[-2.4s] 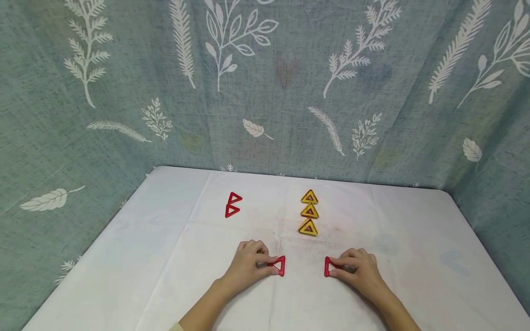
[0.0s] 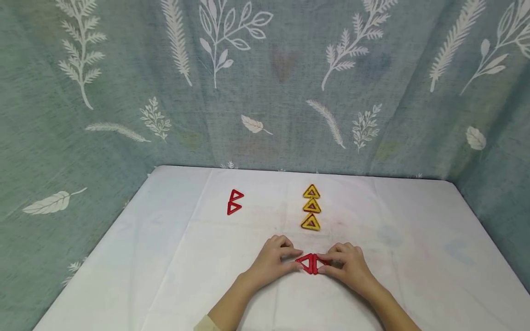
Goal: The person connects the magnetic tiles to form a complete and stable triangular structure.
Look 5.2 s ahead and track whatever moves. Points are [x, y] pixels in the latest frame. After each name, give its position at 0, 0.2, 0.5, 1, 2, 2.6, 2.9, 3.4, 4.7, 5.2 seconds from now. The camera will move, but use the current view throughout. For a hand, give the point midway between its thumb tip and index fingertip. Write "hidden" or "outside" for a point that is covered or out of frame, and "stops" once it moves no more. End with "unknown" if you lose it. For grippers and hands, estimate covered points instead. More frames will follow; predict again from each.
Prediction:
red and yellow triangular magnetic tile: [233, 208] [233, 208] [233, 208] [233, 208] [232, 208] [235, 212] [238, 217] [247, 225] [269, 244] [288, 247]
left hand: [292, 259] [287, 255] [276, 247] [252, 230] [222, 206] [224, 211] [227, 216] [235, 224] [259, 241] [277, 245]

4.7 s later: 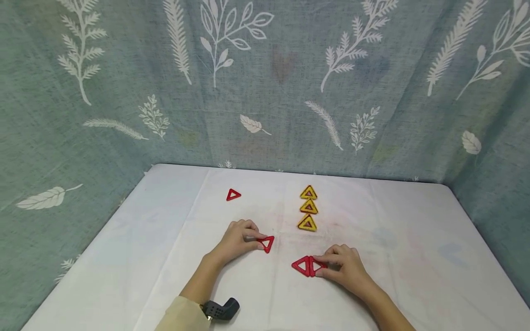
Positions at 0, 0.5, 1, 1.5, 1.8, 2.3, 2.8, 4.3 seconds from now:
red and yellow triangular magnetic tile: [266, 244] [284, 248] [293, 255] stops
left hand: [256, 241] [273, 246] [283, 251] [285, 246] [288, 249] [289, 252] [287, 257] [246, 229]

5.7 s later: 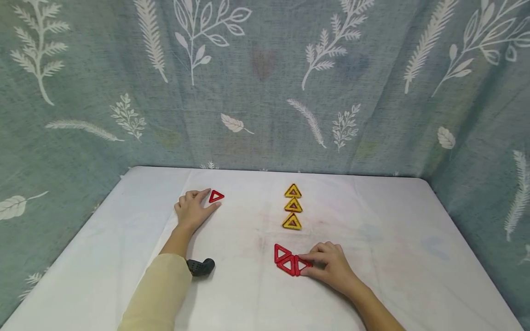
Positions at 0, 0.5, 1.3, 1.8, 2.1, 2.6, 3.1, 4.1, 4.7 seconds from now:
red and yellow triangular magnetic tile: [215, 196] [217, 201] [218, 209] [222, 222] [226, 230] [231, 240] [238, 249] [252, 265] [268, 271]
left hand: [205, 195] [208, 198] [210, 206] [215, 218] [219, 227] [224, 237] [231, 247] [246, 261] [261, 267]

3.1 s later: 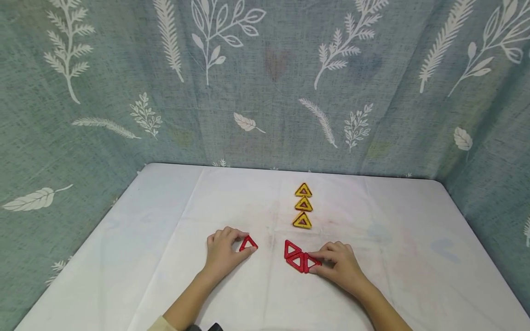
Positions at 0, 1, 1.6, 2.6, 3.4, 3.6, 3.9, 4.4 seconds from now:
red and yellow triangular magnetic tile: [248, 245] [262, 260] [277, 266] [287, 267] [290, 271] [291, 278] stops
left hand: [242, 243] [256, 257] [271, 263] [279, 264] [279, 257] stops

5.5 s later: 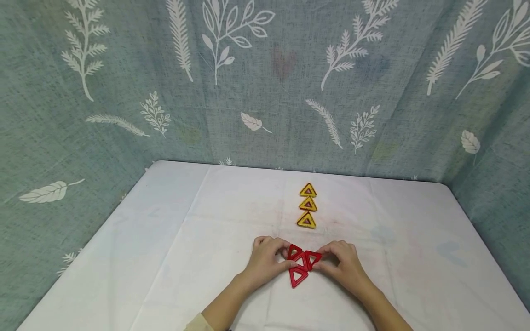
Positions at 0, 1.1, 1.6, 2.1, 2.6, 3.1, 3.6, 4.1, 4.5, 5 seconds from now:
red and yellow triangular magnetic tile: [312, 259] [308, 258] [307, 257] [306, 260] [303, 263] [300, 259] stops
red and yellow triangular magnetic tile: [294, 252] [297, 255] [297, 257] [298, 260] [300, 271] [302, 267] stops
red and yellow triangular magnetic tile: [296, 276] [297, 275] [302, 276] [307, 279] [315, 277] [316, 264] [316, 263] [313, 261] stops
left hand: [284, 256] [287, 256] [288, 257] [290, 253] [290, 267] stops
right hand: [305, 260] [297, 260] [296, 259] [295, 266] [298, 273] [305, 265] [309, 265] [303, 261] [301, 262] [299, 264]

